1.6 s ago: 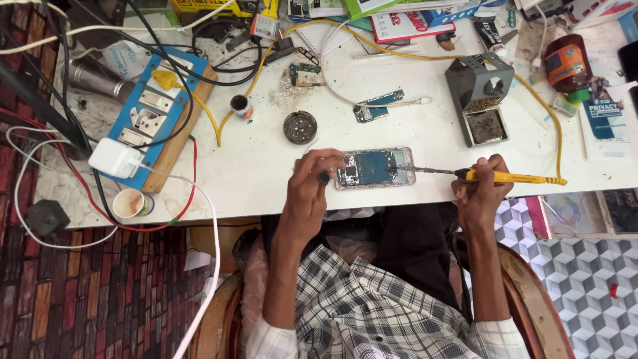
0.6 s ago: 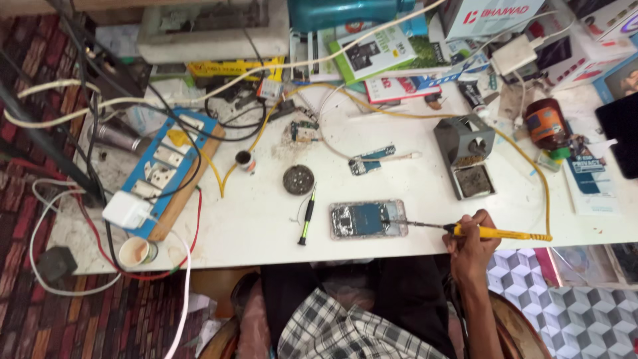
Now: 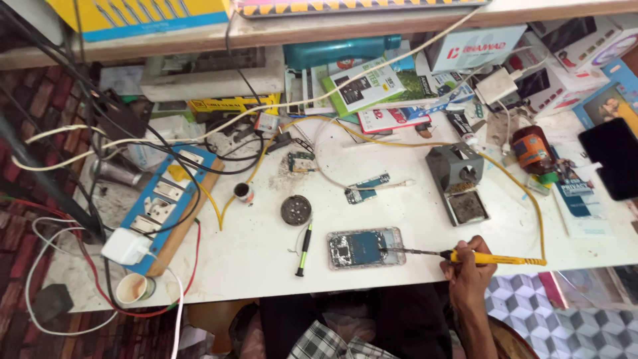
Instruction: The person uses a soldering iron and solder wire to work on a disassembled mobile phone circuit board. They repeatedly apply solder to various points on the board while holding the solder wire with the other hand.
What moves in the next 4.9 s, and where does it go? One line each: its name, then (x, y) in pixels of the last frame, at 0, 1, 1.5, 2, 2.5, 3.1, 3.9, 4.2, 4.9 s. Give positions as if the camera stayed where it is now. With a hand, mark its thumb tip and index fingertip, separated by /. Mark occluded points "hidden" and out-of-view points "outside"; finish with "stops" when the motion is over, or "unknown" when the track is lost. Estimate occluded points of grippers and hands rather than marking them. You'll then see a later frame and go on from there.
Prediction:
yellow soldering iron: (464, 256) (465, 253) (468, 250) (462, 254) (476, 245) (476, 246) (462, 253) (460, 252) (465, 267)
round metal tin: (296, 210) (296, 210) (296, 210) (296, 210) (296, 210) (296, 210) (331, 223) (359, 224) (371, 243)
left hand: (281, 320)/(285, 308) (280, 322)/(281, 308) (282, 326)/(282, 312) (291, 312)/(290, 298) (287, 323)/(286, 307) (299, 240)/(276, 209) (336, 247)/(320, 208) (364, 250)/(349, 207) (371, 266)/(368, 224)
right hand: (462, 243)/(466, 254) (466, 241)/(468, 253) (469, 235)/(472, 253) (463, 239)/(465, 257) (496, 239)/(478, 242) (501, 244)/(476, 243) (477, 247)/(461, 247) (476, 248)/(460, 248) (458, 255)/(456, 253)

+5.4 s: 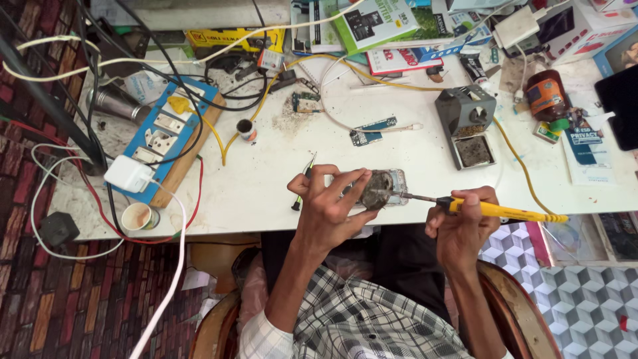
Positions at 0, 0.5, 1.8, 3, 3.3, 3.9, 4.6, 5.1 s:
yellow soldering iron: (473, 207) (460, 218) (467, 222) (458, 192) (473, 193) (495, 204) (492, 198) (486, 200)
black and green screwdriver: (304, 182) (304, 182) (304, 182) (304, 182) (304, 182) (308, 190) (344, 187) (340, 171)
round metal tin: (375, 190) (357, 184) (357, 187) (296, 157) stops
left hand: (377, 218)/(366, 176) (363, 210)/(348, 171) (363, 201)/(344, 177) (315, 168)/(279, 156) (309, 172)/(273, 157) (309, 201)/(300, 199) (344, 186)/(353, 185) (342, 170)/(350, 168)
right hand: (475, 196)/(459, 199) (456, 204)/(443, 210) (463, 204)/(449, 211) (486, 182)/(460, 186) (506, 189)/(475, 187) (514, 200)/(499, 200) (502, 193)/(492, 200) (498, 187)/(492, 196)

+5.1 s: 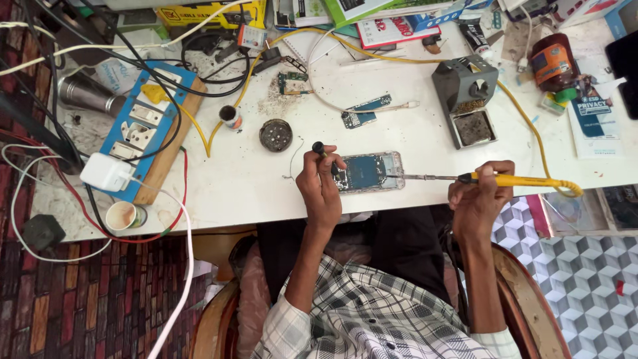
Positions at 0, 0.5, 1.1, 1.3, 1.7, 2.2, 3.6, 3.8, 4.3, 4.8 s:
yellow soldering iron: (478, 178) (475, 173) (470, 167) (467, 167) (465, 163) (463, 163) (462, 165) (461, 166) (460, 165) (469, 164)
disassembled mobile phone: (366, 172) (366, 172) (366, 172) (366, 172) (366, 172) (366, 172) (366, 172) (366, 172) (366, 172) (354, 164)
left hand: (327, 154)/(336, 150) (340, 165)/(340, 161) (331, 164)/(329, 164) (331, 164)/(329, 164) (334, 166)/(331, 166) (333, 168)/(332, 167) (332, 167)/(330, 166) (330, 166)/(330, 165) (328, 170)/(332, 165) (323, 166)/(327, 160)
right hand: (491, 165)/(485, 174) (493, 156)/(474, 172) (487, 152)/(475, 169) (480, 149)/(468, 166) (480, 148)/(468, 163) (481, 148)/(465, 161) (482, 151)/(467, 163) (480, 151)/(467, 163) (478, 152)/(464, 164) (489, 154)/(472, 160)

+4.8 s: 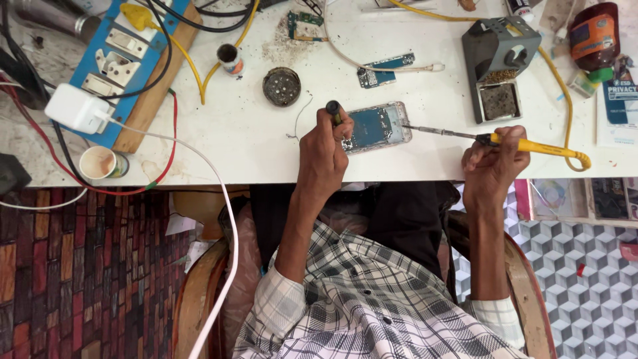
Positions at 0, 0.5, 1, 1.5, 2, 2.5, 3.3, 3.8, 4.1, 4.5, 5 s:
yellow soldering iron: (493, 141) (482, 132) (483, 136) (484, 159) (487, 147) (485, 145) (495, 134) (488, 143) (487, 146) (496, 147) (488, 156)
black and green screwdriver: (337, 116) (384, 154) (359, 175) (320, 142) (273, 140) (297, 122) (337, 107) (342, 111) (342, 111) (338, 107) (330, 107)
disassembled mobile phone: (372, 128) (358, 118) (358, 123) (360, 130) (374, 130) stops
left hand: (335, 127)/(341, 120) (362, 159)/(389, 145) (345, 182)/(366, 168) (324, 140)/(333, 143) (273, 138)/(285, 131) (296, 120)/(305, 116) (342, 107)/(350, 107) (347, 112)/(353, 107) (348, 110)/(353, 107) (345, 110)/(348, 106) (338, 108)/(342, 105)
right hand: (520, 131)/(496, 136) (512, 119)/(486, 130) (502, 121)/(483, 135) (502, 142)/(483, 156) (512, 132)/(491, 144) (508, 131)/(487, 146) (520, 131)/(497, 128) (510, 129)/(486, 143) (507, 133)/(491, 142) (518, 134)/(498, 145) (510, 145)/(495, 155)

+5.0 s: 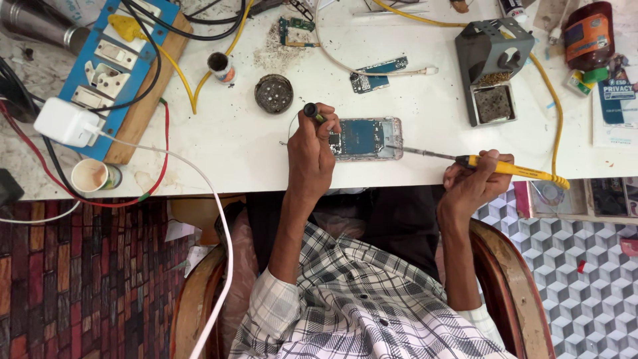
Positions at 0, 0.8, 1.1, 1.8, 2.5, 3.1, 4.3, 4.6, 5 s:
yellow soldering iron: (477, 163) (473, 161) (471, 159) (471, 159) (467, 156) (471, 157) (462, 153) stops
right hand: (498, 151)/(483, 161) (495, 150)/(479, 159) (491, 150)/(475, 159) (492, 148)/(476, 160) (484, 143)/(473, 156) (489, 145)/(475, 156) (478, 141)/(470, 154) stops

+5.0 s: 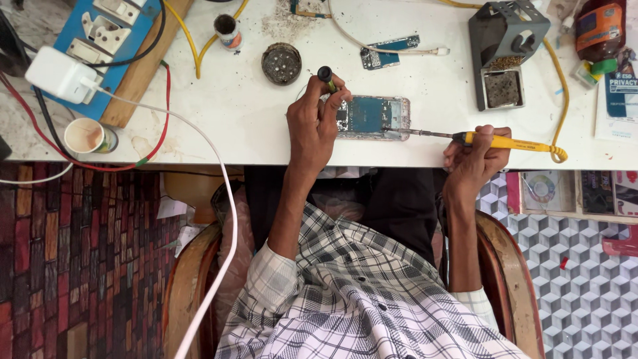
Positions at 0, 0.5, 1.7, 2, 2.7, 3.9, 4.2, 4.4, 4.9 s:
yellow soldering iron: (473, 139) (482, 132) (465, 126) (462, 126) (462, 121) (472, 148) (470, 144) (462, 134) (454, 127)
black and green screwdriver: (330, 84) (334, 86) (308, 91) (320, 94) (318, 106) (328, 126) (335, 128) (333, 115) (323, 98)
left hand: (343, 89)/(340, 87) (346, 90)/(345, 90) (320, 97)/(307, 70) (330, 102)/(303, 70) (328, 114)/(301, 89) (345, 118)/(318, 127) (349, 120)/(325, 130) (347, 109)/(343, 105) (340, 105)/(309, 83)
right hand: (490, 127)/(479, 137) (501, 129)/(488, 128) (484, 119)/(475, 121) (477, 117)/(463, 120) (482, 118)/(456, 116) (484, 142)/(477, 147) (480, 135)/(471, 140) (473, 126)/(463, 130) (470, 115)/(454, 122)

